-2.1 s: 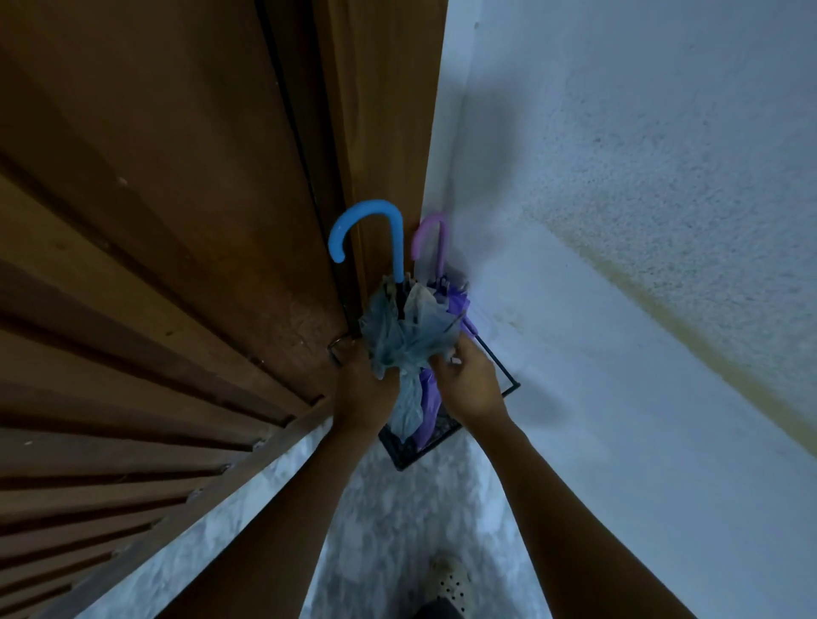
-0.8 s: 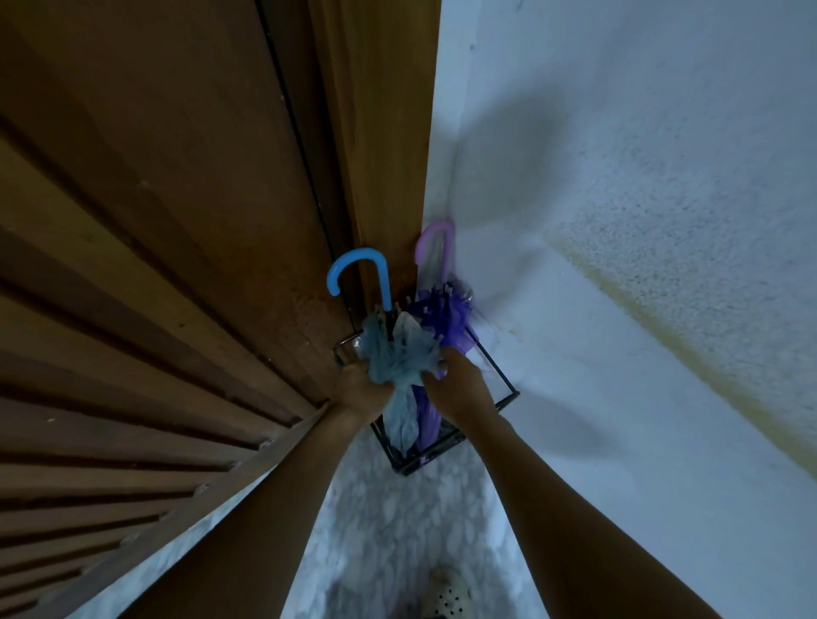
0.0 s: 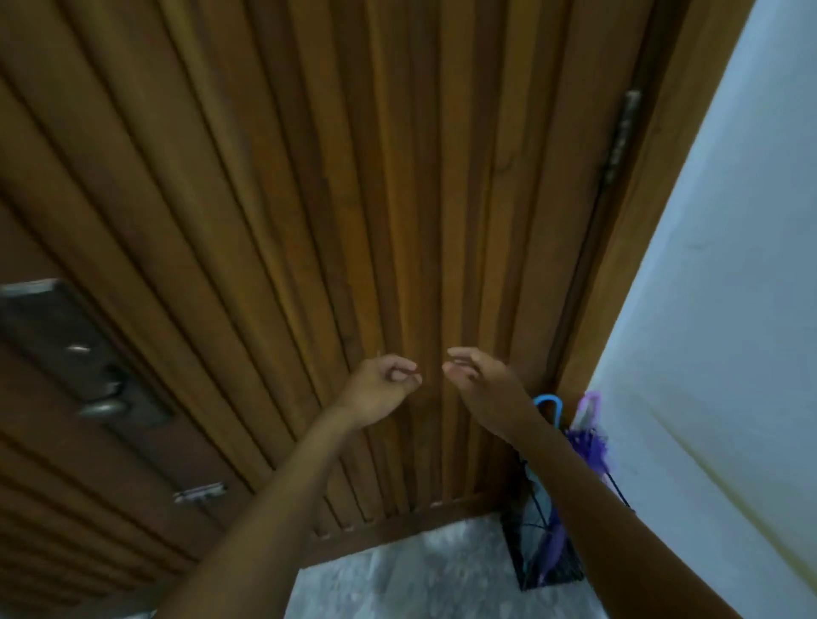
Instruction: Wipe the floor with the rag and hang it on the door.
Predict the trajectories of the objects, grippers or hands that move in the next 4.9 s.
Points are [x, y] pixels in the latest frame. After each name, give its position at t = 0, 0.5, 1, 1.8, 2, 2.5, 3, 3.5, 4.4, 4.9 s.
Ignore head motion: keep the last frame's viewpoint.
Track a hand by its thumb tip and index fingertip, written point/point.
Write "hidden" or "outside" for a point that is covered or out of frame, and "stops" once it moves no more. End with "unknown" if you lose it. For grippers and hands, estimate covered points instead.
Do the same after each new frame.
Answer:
green checked rag: hidden outside outside outside outside [444, 514] [623, 595] outside [579, 585] [526, 603]
left hand: [420, 375]/[419, 371] outside outside outside outside [417, 458]/[417, 467] [586, 558]/[586, 547] outside outside/[496, 595] outside/[497, 592]
right hand: [447, 368]/[445, 357] [64, 437]/[75, 417] outside outside outside [431, 539]/[435, 466] [622, 584]/[613, 536] outside/[601, 612] [583, 612]/[581, 589] outside/[531, 615]

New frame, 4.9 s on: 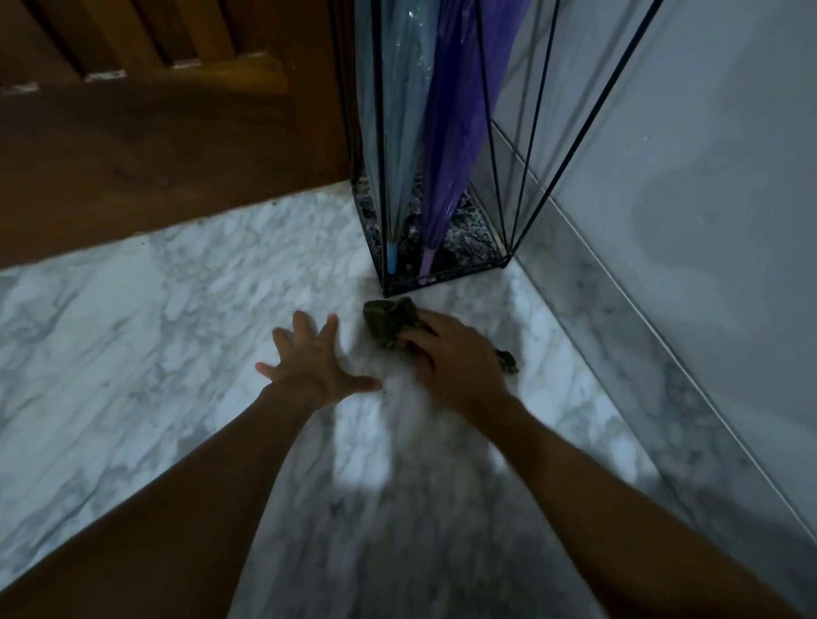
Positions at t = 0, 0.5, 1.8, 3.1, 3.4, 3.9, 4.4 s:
green checked rag: [398, 323] [411, 327] [288, 202] [428, 310] [320, 245] hidden hidden
left hand: [385, 385]/[336, 312] [388, 387]/[344, 317] [284, 361]/[241, 293] [374, 343]/[351, 330] [274, 202]/[285, 212] unknown
right hand: [421, 353]/[406, 338] [406, 354]/[402, 320] [306, 213]/[303, 192] [434, 319]/[433, 310] [306, 217]/[297, 207] unknown

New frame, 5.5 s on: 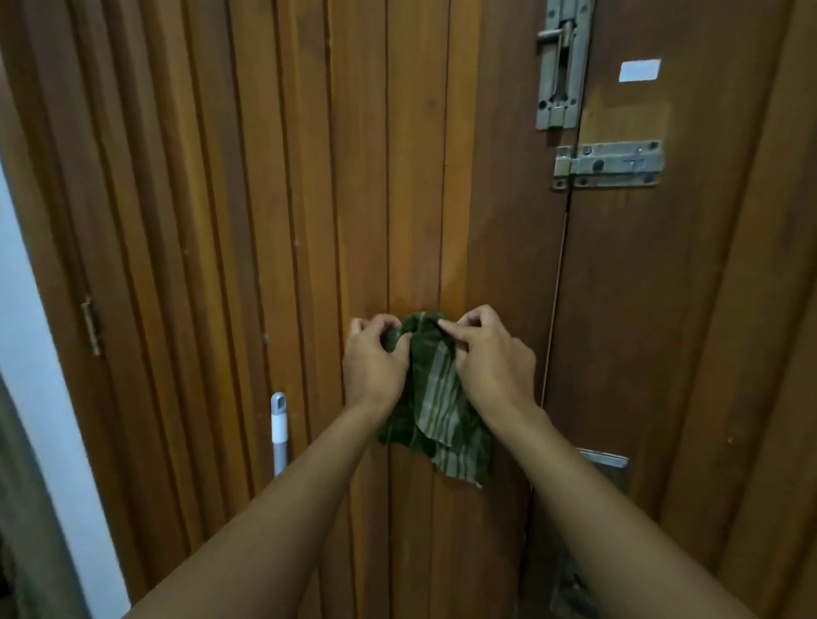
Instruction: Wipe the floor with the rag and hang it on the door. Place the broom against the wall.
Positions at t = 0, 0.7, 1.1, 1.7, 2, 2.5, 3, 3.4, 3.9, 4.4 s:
broom with gray handle and orange head: [280, 457] [280, 457] [280, 457] [337, 616] outside outside hidden hidden hidden hidden
left hand: [408, 328]/[405, 325] [315, 415]/[322, 409] [284, 501]/[278, 483] [298, 523]/[302, 519] [399, 618]/[413, 604] unknown
right hand: [454, 334]/[443, 325] [350, 467]/[357, 452] [291, 561]/[306, 539] [285, 581]/[295, 566] outside unknown

